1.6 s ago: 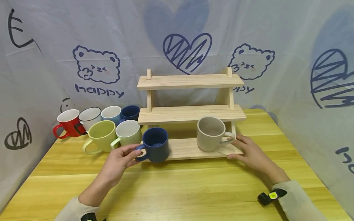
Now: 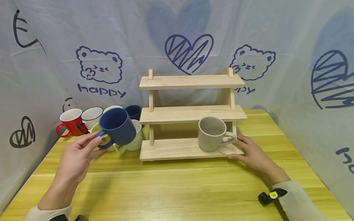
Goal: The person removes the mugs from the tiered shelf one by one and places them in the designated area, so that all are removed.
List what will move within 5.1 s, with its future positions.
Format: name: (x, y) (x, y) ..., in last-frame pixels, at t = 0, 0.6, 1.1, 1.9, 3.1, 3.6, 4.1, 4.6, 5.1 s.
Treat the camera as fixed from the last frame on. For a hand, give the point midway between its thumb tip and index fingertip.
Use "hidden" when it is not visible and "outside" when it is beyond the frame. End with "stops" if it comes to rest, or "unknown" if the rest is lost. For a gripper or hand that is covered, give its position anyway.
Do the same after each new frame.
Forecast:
dark blue mug with round handle: (118, 126) (99, 125) (86, 125) (74, 126) (76, 136) (79, 138) stops
left hand: (106, 134) (87, 133) (74, 132) (62, 132) (68, 140) (72, 141) (74, 143) (73, 142) (73, 134)

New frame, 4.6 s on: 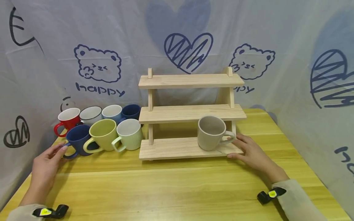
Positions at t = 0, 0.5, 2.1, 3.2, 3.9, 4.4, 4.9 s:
left hand: (71, 142) (72, 134) (154, 133) (213, 140) (228, 137) (230, 138) (228, 141)

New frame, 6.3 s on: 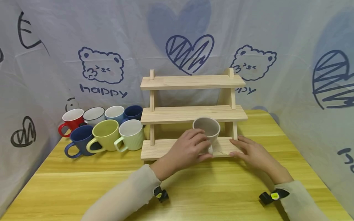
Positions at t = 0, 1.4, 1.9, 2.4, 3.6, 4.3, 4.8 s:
beige mug: (206, 133) (203, 135) (201, 136) (201, 136) (184, 135) (153, 126) (133, 120)
left hand: (209, 149) (188, 141) (182, 137) (184, 137) (166, 134) (136, 128) (116, 125)

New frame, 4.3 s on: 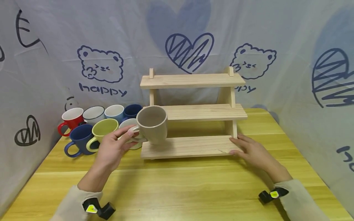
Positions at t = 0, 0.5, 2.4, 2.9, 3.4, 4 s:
beige mug: (153, 125) (133, 119) (52, 114) (51, 124) (50, 133) (58, 139)
left hand: (136, 127) (116, 124) (40, 123) unknown

